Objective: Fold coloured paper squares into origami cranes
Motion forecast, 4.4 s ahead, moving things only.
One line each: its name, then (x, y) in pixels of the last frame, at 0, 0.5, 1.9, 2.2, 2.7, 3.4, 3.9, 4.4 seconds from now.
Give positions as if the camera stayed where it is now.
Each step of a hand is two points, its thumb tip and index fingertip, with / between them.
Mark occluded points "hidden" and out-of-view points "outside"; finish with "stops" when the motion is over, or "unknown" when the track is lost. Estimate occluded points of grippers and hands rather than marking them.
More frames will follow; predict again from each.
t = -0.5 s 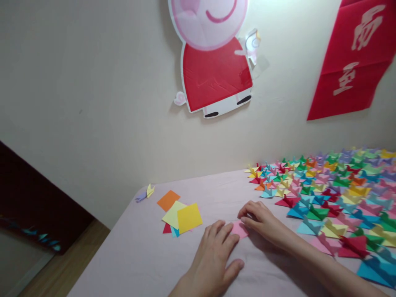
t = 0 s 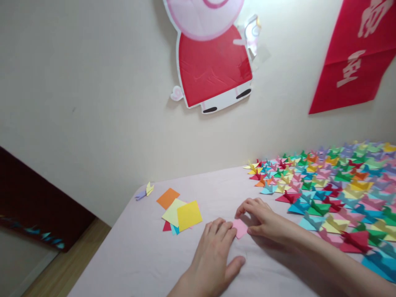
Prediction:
left hand: (245, 260)/(241, 234) (246, 263)/(242, 247) (245, 263)/(241, 247) (244, 263)/(241, 248) (242, 263)/(242, 245) (244, 263)/(243, 247) (246, 263)/(245, 245) (246, 262)/(248, 241)
right hand: (256, 230)/(239, 221) (241, 221)/(238, 223) (239, 216)/(232, 215) (243, 218)/(232, 215) (260, 235)/(240, 224) (243, 225)/(247, 232) (241, 223)/(246, 229) (241, 222)/(245, 228)

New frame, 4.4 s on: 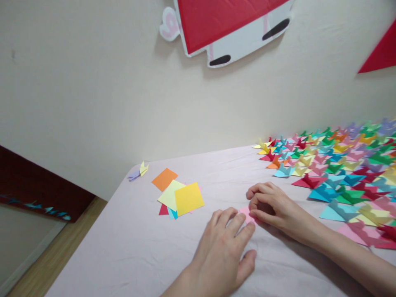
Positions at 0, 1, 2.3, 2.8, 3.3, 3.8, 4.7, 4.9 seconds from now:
pink origami paper: (247, 216) (247, 216) (249, 216) (249, 215) (249, 215) (253, 218) (253, 226) (254, 226)
left hand: (256, 253)/(258, 230) (256, 253)/(258, 227) (255, 251)/(255, 233) (254, 251)/(255, 236) (254, 252)/(255, 237) (250, 249)/(255, 236) (250, 239)/(252, 219) (256, 239)/(251, 224)
right hand: (250, 209)/(254, 215) (250, 208)/(253, 215) (262, 217)/(250, 208) (266, 214)/(251, 207) (265, 214)/(250, 207) (271, 219)/(251, 218) (262, 215)/(253, 219) (266, 215)/(252, 219)

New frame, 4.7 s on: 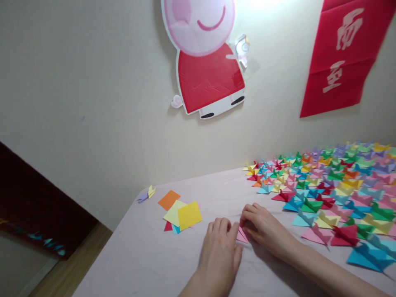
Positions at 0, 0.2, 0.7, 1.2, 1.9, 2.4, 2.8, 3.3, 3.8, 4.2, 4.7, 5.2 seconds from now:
left hand: (240, 247)/(241, 229) (245, 247)/(240, 234) (235, 227)/(239, 237) (233, 229)/(236, 231) (235, 231)/(237, 233) (238, 242)/(243, 234) (239, 248)/(245, 238) (239, 248)/(245, 238) (235, 249)/(243, 238) (237, 246)/(244, 238) (239, 250)/(244, 239) (242, 254)/(243, 238)
right hand: (249, 225)/(242, 230) (251, 225)/(241, 229) (244, 221)/(245, 223) (247, 226)/(244, 229) (246, 224)/(247, 235) (250, 225)/(247, 237) (252, 225)/(249, 234) (246, 225)/(246, 231) (245, 224)/(243, 233) (245, 225)/(244, 233) (249, 224)/(243, 225) (245, 227)/(239, 225)

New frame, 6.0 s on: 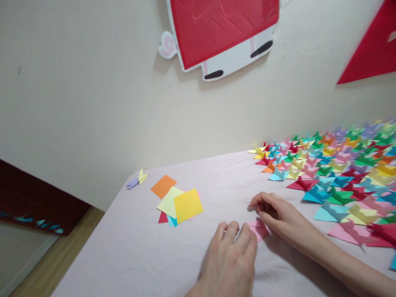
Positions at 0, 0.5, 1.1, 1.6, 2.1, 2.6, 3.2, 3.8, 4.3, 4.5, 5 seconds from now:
pink origami paper: (259, 230) (256, 232) (255, 234) (257, 231) (254, 229) (245, 218) (250, 222) (251, 227) (249, 226) (248, 225) (246, 223)
left hand: (251, 255)/(254, 235) (258, 249)/(250, 227) (250, 247)/(251, 224) (252, 250)/(250, 230) (253, 237)/(251, 233) (237, 217)/(241, 229) (243, 239)/(255, 234) (245, 232)/(250, 232) (241, 226)/(248, 232) (240, 223)/(246, 229) (240, 223)/(243, 228)
right hand: (263, 217)/(252, 212) (260, 219)/(248, 213) (257, 219)/(249, 214) (261, 212)/(249, 212) (268, 224)/(253, 225) (250, 211)/(245, 202) (256, 212)/(252, 212) (259, 221)/(253, 228) (259, 225)/(255, 229) (253, 223)/(255, 229) (252, 219)/(257, 228)

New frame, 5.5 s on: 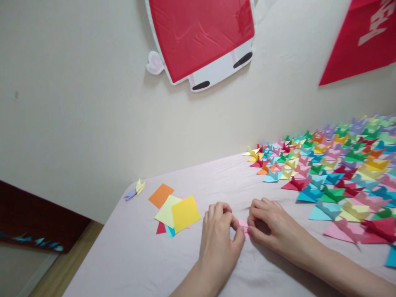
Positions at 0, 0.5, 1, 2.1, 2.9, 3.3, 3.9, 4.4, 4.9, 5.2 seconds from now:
pink origami paper: (244, 228) (246, 229) (245, 228) (243, 229) (241, 229) (240, 230) (243, 231) (240, 222) (238, 222) (239, 226)
left hand: (236, 227)/(238, 233) (234, 228)/(238, 231) (235, 228)/(238, 231) (234, 230)/(241, 226) (232, 234)/(240, 226) (233, 235)/(240, 226) (228, 234)/(242, 227) (233, 222)/(240, 222) (229, 218)/(233, 215) (230, 222)/(236, 221)
right hand: (252, 223)/(255, 232) (255, 223)/(253, 229) (255, 224)/(250, 229) (255, 226)/(248, 227) (252, 227)/(249, 228) (253, 227)/(246, 226) (259, 234)/(248, 235) (244, 219)/(247, 227) (250, 218)/(246, 220) (249, 225)/(244, 233)

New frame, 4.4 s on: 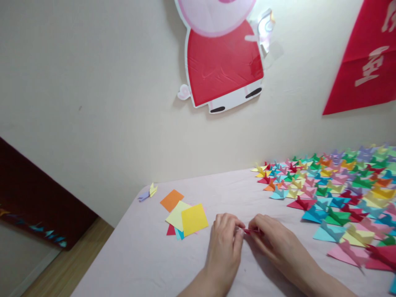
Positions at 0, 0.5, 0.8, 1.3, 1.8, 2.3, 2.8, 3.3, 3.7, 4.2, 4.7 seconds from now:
left hand: (240, 232)/(246, 232) (236, 228)/(240, 225) (237, 231)/(243, 231) (228, 238)/(239, 239) (231, 258)/(245, 243) (234, 255)/(247, 245) (235, 256)/(246, 251) (235, 261)/(248, 246) (233, 261)/(248, 245) (237, 258)/(246, 242) (240, 255)/(245, 243)
right hand: (250, 230)/(253, 238) (256, 228)/(252, 231) (255, 236)/(250, 243) (252, 238)/(245, 240) (255, 232)/(250, 242) (249, 236)/(248, 242) (246, 229)/(248, 235) (246, 228)/(248, 234) (245, 228)/(248, 233) (246, 228)/(247, 234) (247, 233)/(245, 232)

